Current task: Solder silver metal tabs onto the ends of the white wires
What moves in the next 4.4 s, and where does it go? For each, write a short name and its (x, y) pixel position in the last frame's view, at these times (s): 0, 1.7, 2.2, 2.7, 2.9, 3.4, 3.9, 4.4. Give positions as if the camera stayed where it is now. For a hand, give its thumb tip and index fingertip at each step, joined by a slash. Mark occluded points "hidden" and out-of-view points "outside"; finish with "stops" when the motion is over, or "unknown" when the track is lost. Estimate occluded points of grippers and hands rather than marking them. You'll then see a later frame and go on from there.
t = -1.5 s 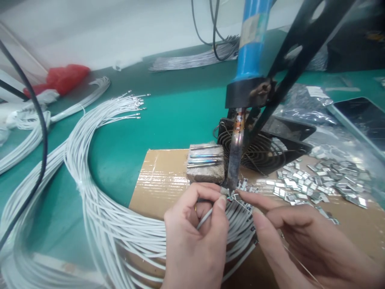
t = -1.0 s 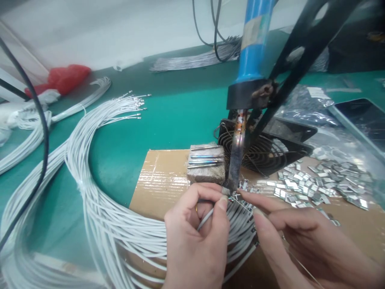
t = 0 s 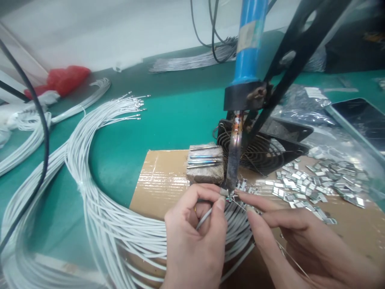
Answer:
white wire: hidden hidden (172, 259) (169, 281) (166, 283) (166, 282) (159, 281) (159, 283)
thin solder wire: (292, 259) outside outside outside outside (321, 284) outside outside
right hand: (248, 221)/(251, 228) outside/(347, 248) unknown

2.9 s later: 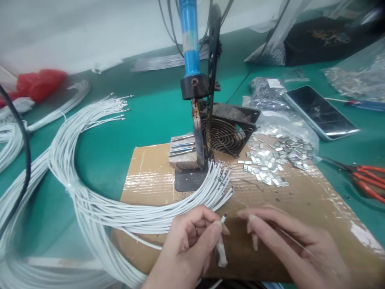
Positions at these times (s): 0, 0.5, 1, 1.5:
white wire: (152, 246) (150, 243) (145, 244) (144, 243)
thin solder wire: (289, 234) (263, 222) (266, 232) (273, 247)
left hand: (230, 218)/(225, 236) (238, 231)/(226, 248) (223, 209)/(220, 232) (226, 214)/(216, 234)
right hand: (247, 221)/(241, 223) (231, 224)/(245, 244) (224, 221)/(219, 220) (225, 226)/(216, 215)

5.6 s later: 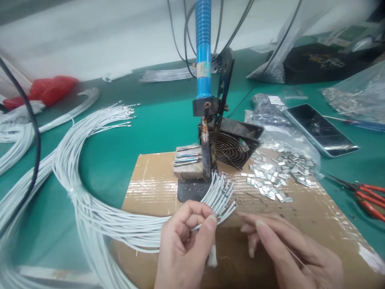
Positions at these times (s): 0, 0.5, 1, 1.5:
thin solder wire: (298, 258) (369, 247) (384, 264) outside
silver metal tab: hidden (281, 198) (289, 204) (298, 211)
right hand: (252, 221)/(241, 224) (284, 206)/(289, 201) unknown

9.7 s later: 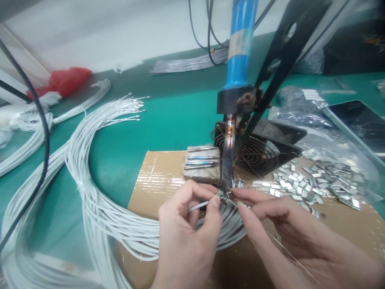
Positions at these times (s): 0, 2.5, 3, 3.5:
white wire: hidden hidden (192, 269) outside
thin solder wire: (286, 250) hidden outside outside

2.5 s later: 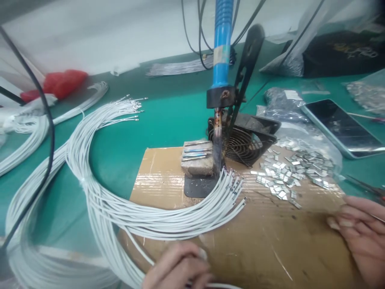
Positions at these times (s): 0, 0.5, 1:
white wire: hidden (190, 246) (256, 274)
thin solder wire: hidden (384, 232) outside

